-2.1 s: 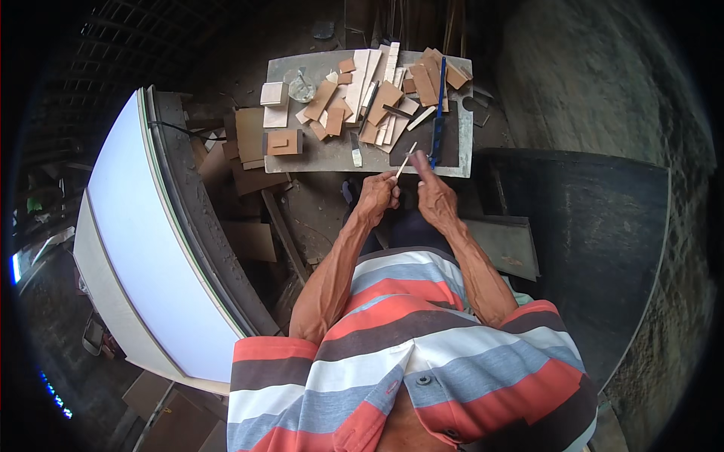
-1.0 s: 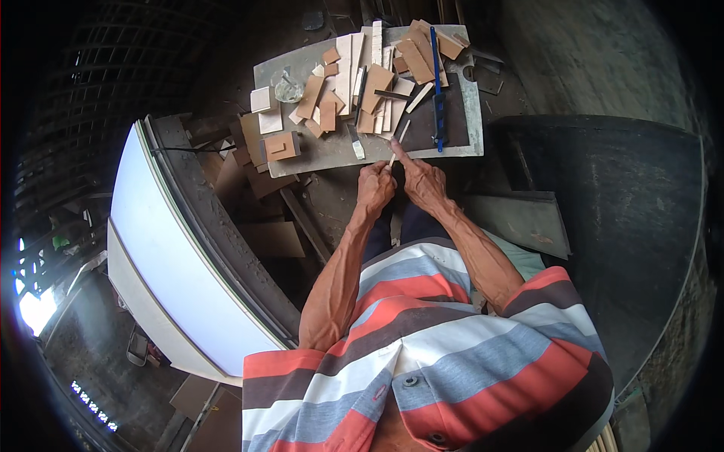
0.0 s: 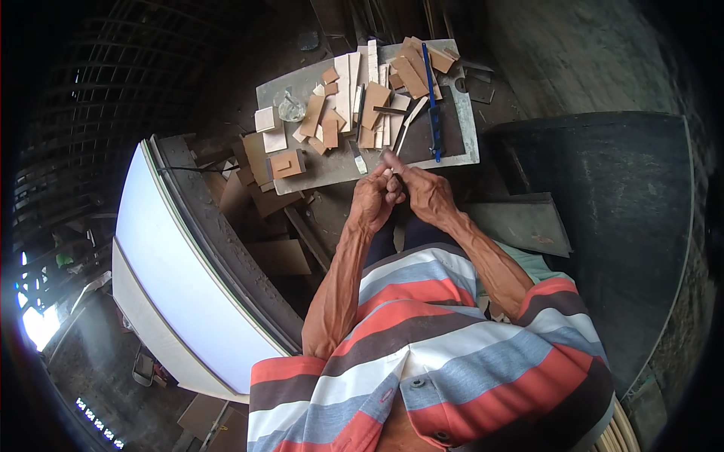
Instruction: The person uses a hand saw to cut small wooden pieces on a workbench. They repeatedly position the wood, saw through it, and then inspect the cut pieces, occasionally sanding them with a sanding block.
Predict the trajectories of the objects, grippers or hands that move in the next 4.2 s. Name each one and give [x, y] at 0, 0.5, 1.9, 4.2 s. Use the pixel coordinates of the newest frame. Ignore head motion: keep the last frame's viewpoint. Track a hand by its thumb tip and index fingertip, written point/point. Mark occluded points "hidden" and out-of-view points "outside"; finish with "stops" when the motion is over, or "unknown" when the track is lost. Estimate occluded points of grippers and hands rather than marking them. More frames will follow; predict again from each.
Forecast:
reddish sanding block: [395, 163] [439, 130] [406, 159] [445, 116]
long thin wooden strip: [395, 156] [376, 131] [406, 165] [412, 146]
left hand: [389, 170]/[399, 159] [379, 152]/[390, 153] [411, 170]/[415, 150] [413, 164]/[418, 156]
right hand: [413, 174]/[395, 147] [431, 144]/[427, 148] [432, 161]/[410, 145] [454, 127]/[447, 114]

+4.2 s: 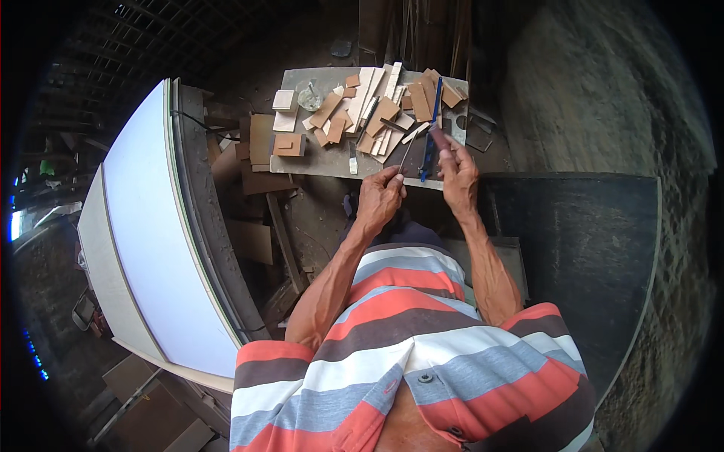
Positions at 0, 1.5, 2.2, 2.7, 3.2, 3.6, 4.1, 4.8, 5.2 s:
reddish sanding block: [440, 141] [405, 155] [411, 166] [404, 163] [398, 166] [428, 140] [428, 135] [416, 147] [420, 143]
long thin wooden strip: [404, 160] [383, 176] [362, 164] [374, 180] [370, 178] [352, 155] [352, 145] stops
short pale wooden strip: [415, 132] [415, 132] [415, 132] [415, 132] [415, 132] [415, 132] [415, 132] [401, 143] [396, 150]
left hand: [401, 175]/[407, 171] [383, 178]/[389, 179] [358, 172]/[347, 170] [375, 187]/[379, 189] [368, 183]/[374, 183] [368, 156]/[373, 145] [366, 150]/[367, 132] [396, 151]/[399, 157] [389, 158]/[392, 162]
right hand: [445, 152]/[441, 141] [415, 161]/[413, 149] [403, 177]/[410, 183] [397, 171]/[406, 178] [393, 168]/[399, 174] [420, 148]/[424, 154] [422, 140]/[424, 145] [400, 151]/[402, 155] [420, 155]/[415, 136]

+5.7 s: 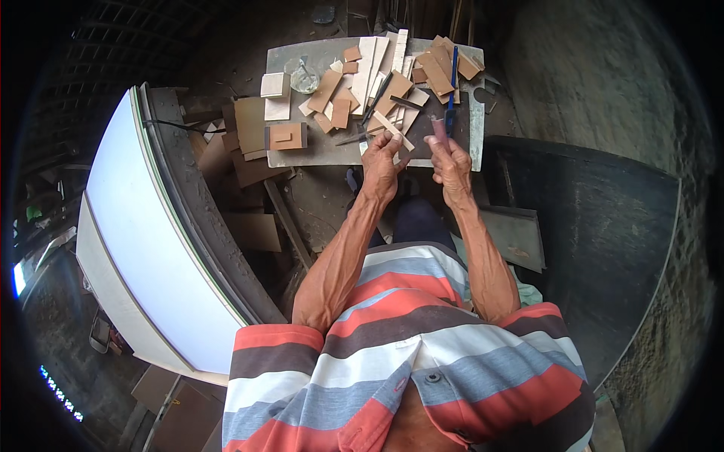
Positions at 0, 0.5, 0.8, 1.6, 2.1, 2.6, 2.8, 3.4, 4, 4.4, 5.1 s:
reddish sanding block: [441, 134] [439, 138] [417, 137] [433, 126] [434, 131] [434, 152] [422, 159] [404, 137] [412, 155] [403, 133] [378, 142]
short pale wooden strip: [394, 130] [414, 156] [406, 143] [408, 153] [399, 152] [389, 143] [390, 139] [383, 161] [373, 148] [372, 155] [367, 150]
left hand: [397, 137]/[399, 134] [400, 155]/[397, 164] [406, 142]/[415, 138] [396, 157]/[408, 148] [401, 152]/[397, 165] [391, 146]/[385, 157] [384, 134]/[381, 148] [387, 143]/[388, 152] [373, 138]/[374, 131] [364, 153]/[371, 146] [362, 150]/[373, 144]
right hand: [432, 140]/[426, 142] [432, 150]/[436, 151] [441, 146]/[432, 112] [421, 133]/[414, 130] [422, 149]/[415, 124] [437, 163]/[421, 130] [435, 168]/[422, 137] [420, 160]/[392, 135] [411, 159]/[402, 164] [400, 144]/[396, 142] [403, 159]/[387, 125]

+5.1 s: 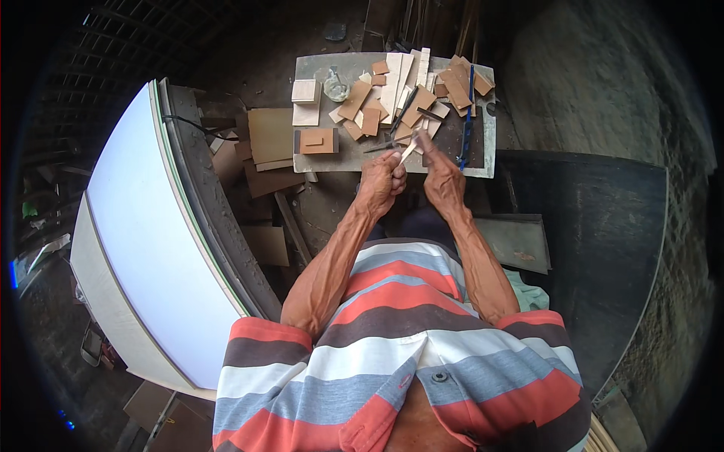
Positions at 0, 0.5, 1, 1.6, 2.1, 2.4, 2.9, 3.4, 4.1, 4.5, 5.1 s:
reddish sanding block: [425, 141] [436, 149] [442, 132] [436, 149] [436, 149] [432, 150] [467, 119] [481, 116] [480, 130] [487, 137] [471, 131]
short pale wooden strip: [407, 151] [408, 164] [381, 163] [397, 119] stops
short wooden strip with one dark face: [430, 114] [430, 114] [430, 114] [445, 115] [436, 122] [415, 127] [450, 131] [457, 130] [459, 133] [442, 139] [450, 151]
left hand: [396, 153]/[405, 150] [401, 165]/[410, 166] [378, 172]/[382, 173] [400, 124]/[397, 121] [430, 125]/[432, 126] [412, 129]/[413, 134] [440, 136]/[442, 131] [446, 140]/[446, 134] [456, 144]/[453, 158] [441, 143]/[446, 147] [428, 144]/[433, 147]
right hand: [432, 163]/[422, 131] [440, 168]/[433, 138] [437, 137]/[443, 126] [441, 123]/[441, 124] [437, 132]/[431, 135] [432, 160]/[441, 152] [468, 136]/[455, 111] [465, 120]/[462, 124] [487, 147]/[466, 121] [486, 149]/[472, 134] [454, 141]/[456, 145]

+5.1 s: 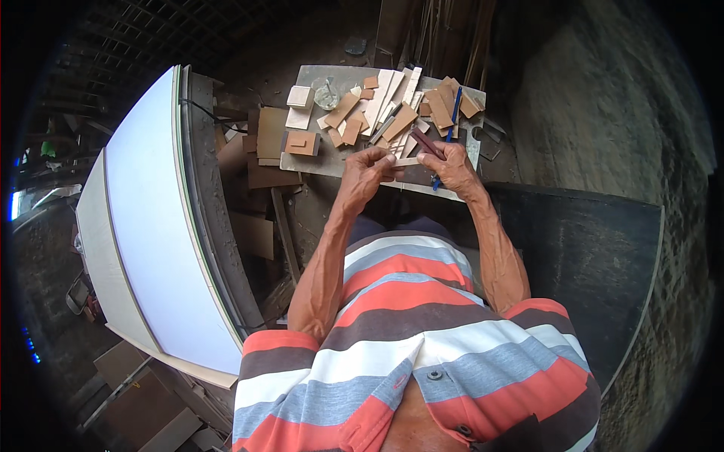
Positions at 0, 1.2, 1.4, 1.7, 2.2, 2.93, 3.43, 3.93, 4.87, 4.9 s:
reddish sanding block: [429, 145] [424, 138] [421, 134] stops
short wooden strip with one dark face: [404, 163] [383, 166] [363, 174] [337, 173] [294, 99] [317, 85] [314, 86] stops
left hand: [390, 155]/[397, 159] [376, 176]/[384, 180] [360, 184]/[367, 182] [338, 184]/[338, 178] [320, 121]/[307, 97] [334, 117]/[328, 94] stops
right hand: [419, 156]/[423, 161] [432, 148]/[434, 141] [430, 143]/[432, 138] [398, 114]/[404, 119] [345, 90]/[339, 80] [342, 95]/[345, 91] [350, 88]/[356, 87] [343, 92]/[347, 90] [336, 97]/[340, 95] [337, 96]/[341, 94]

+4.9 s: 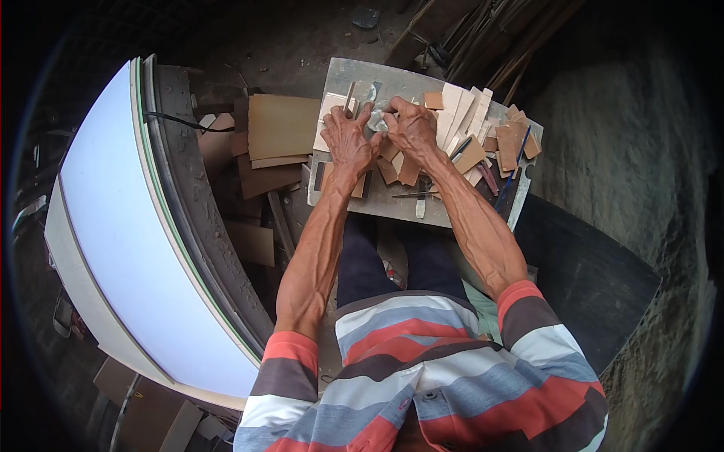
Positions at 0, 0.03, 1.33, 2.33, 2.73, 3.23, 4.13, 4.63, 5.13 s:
short wooden strip with one dark face: [348, 97] [349, 97] [439, 203] [442, 226] [434, 221] [435, 221] [347, 191] [340, 193] [341, 193]
thin glue applicator stick: [386, 114] [389, 115] [500, 234] [507, 235] [479, 264] [473, 264] [447, 230] [440, 219] [446, 218]
left hand: [381, 138]/[370, 107] [381, 138]/[370, 106] [436, 214]/[439, 218] [444, 224]/[447, 227] [440, 221]/[439, 225] [438, 222]/[438, 227] [348, 195]/[352, 200] [341, 188]/[341, 203] [343, 190]/[326, 190]
right hand: [389, 115]/[393, 111] [391, 113]/[395, 110] [493, 213]/[491, 206] [503, 221]/[500, 212] [490, 240]/[484, 235] [485, 238]/[478, 234] [464, 218]/[457, 213] [457, 211]/[451, 207] [463, 210]/[458, 206]

